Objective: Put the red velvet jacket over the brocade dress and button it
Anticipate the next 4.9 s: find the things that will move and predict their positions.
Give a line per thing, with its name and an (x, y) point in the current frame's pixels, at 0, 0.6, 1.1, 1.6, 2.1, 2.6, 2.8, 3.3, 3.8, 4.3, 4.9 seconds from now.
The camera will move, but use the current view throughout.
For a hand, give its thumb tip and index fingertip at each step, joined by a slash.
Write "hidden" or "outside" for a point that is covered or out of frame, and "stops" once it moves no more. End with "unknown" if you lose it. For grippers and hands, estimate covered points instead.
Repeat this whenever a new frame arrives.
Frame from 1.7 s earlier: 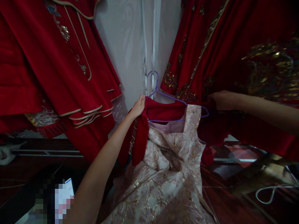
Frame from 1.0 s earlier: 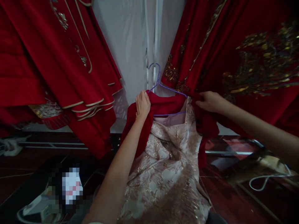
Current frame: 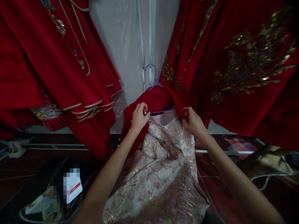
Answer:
red velvet jacket: (160, 105) (157, 112) (158, 112) (157, 111) (158, 111) (158, 109) (158, 109) (159, 112) (161, 114) (160, 117) (158, 116)
left hand: (148, 113)/(148, 110) (155, 120)/(151, 116) (156, 121)/(156, 120) (158, 121)/(158, 121) (158, 120)/(159, 120) (158, 119)/(157, 120) (159, 118)/(160, 118) (165, 128)/(164, 123) (188, 130)/(184, 135) (158, 126)/(159, 126) (154, 132)/(152, 131)
right hand: (184, 120)/(182, 110) (162, 125)/(162, 116) (159, 120)/(159, 117) (161, 118)/(160, 117) (160, 119)/(160, 115) (160, 119)/(159, 113) (162, 118)/(160, 112) (182, 123)/(181, 123) (180, 103)/(176, 105) (175, 101)/(173, 100) (154, 134)/(155, 128)

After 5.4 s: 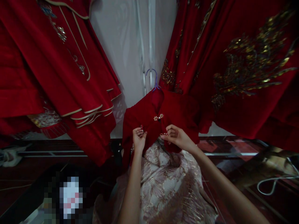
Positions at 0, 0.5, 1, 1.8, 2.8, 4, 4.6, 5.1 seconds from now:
left hand: (146, 131)/(141, 129) (144, 129)/(142, 125) (144, 131)/(143, 128) (144, 143)/(142, 137) (156, 149)/(153, 143) (152, 148)/(151, 146) (156, 146)/(155, 148) (154, 151)/(151, 146)
right hand: (163, 137)/(167, 132) (145, 127)/(147, 127) (146, 128)/(146, 128) (167, 138)/(166, 138) (165, 141)/(165, 139) (156, 144)/(155, 142) stops

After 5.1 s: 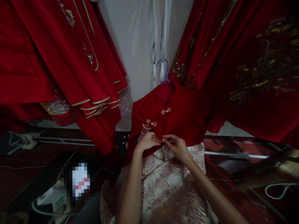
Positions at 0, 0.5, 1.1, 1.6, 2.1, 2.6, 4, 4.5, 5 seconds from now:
red velvet jacket: (169, 115) (169, 115) (169, 114) (169, 114) (170, 115) (171, 115) (174, 114) (176, 118) (180, 102)
left hand: (161, 146)/(158, 141) (163, 143)/(160, 142) (155, 142)/(154, 137) (165, 143)/(160, 141) (164, 141)/(160, 140) (150, 124)/(153, 124) (171, 111)/(169, 111) (165, 111)/(161, 112) unknown
right hand: (164, 139)/(163, 137) (165, 139)/(162, 136) (171, 136)/(170, 133) (169, 141)/(167, 138) (165, 143)/(165, 138) (171, 144)/(169, 142) (181, 145)/(178, 143) (169, 106)/(168, 103) (196, 89)/(200, 89)

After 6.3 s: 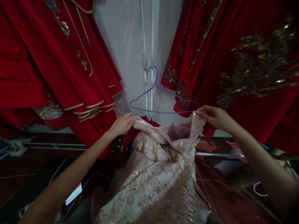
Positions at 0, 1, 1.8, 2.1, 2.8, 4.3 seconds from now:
red velvet jacket: (132, 136) (132, 136) (132, 136) (132, 136) (129, 136) (139, 116)
pale pink brocade dress: (161, 171) (161, 172) (159, 168) (160, 170) (161, 161) (164, 165)
left hand: (135, 121)/(137, 121) (160, 124)/(160, 127) (121, 117)/(123, 117) (122, 115)/(123, 115) (137, 120)/(138, 118) (149, 90)/(146, 94)
right hand: (196, 114)/(195, 115) (196, 98)/(195, 98) (185, 95)/(185, 96) (185, 96)/(186, 98) (186, 95)/(190, 99) (184, 97)/(189, 101)

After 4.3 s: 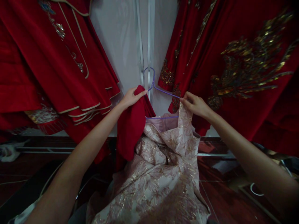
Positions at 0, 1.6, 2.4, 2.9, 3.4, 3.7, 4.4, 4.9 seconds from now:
red velvet jacket: (133, 121) (154, 100) (138, 97) (152, 100) (151, 113) (151, 114) (147, 115) (152, 115)
pale pink brocade dress: (161, 169) (153, 164) (147, 175) stops
left hand: (146, 93)/(143, 96) (139, 102)/(139, 102) (139, 103)/(138, 105) (144, 117)/(145, 115) (154, 122)/(150, 118) (152, 124)/(151, 121) (154, 121)/(154, 122) (156, 123)/(157, 123)
right hand: (180, 100)/(185, 103) (209, 105)/(202, 101) (154, 114)/(157, 111) (167, 117)/(167, 113) (157, 121)/(158, 118) (156, 123)/(157, 116) (156, 118)/(155, 114) (159, 120)/(158, 115)

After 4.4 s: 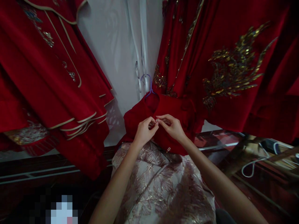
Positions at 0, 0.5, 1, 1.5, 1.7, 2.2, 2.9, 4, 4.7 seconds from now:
left hand: (157, 125)/(157, 125) (159, 126)/(160, 126) (161, 132)/(163, 127) (153, 138)/(153, 134) (149, 136)/(146, 133) (146, 134)/(145, 133) (148, 134)/(147, 132) (148, 135)/(149, 133) (138, 139)/(139, 136)
right hand: (160, 121)/(157, 118) (163, 123)/(161, 118) (163, 144)/(168, 135) (177, 132)/(178, 130) (173, 137)/(172, 129) (152, 133)/(150, 132) (151, 134)/(149, 132) (152, 133)/(149, 131) (168, 143)/(167, 139)

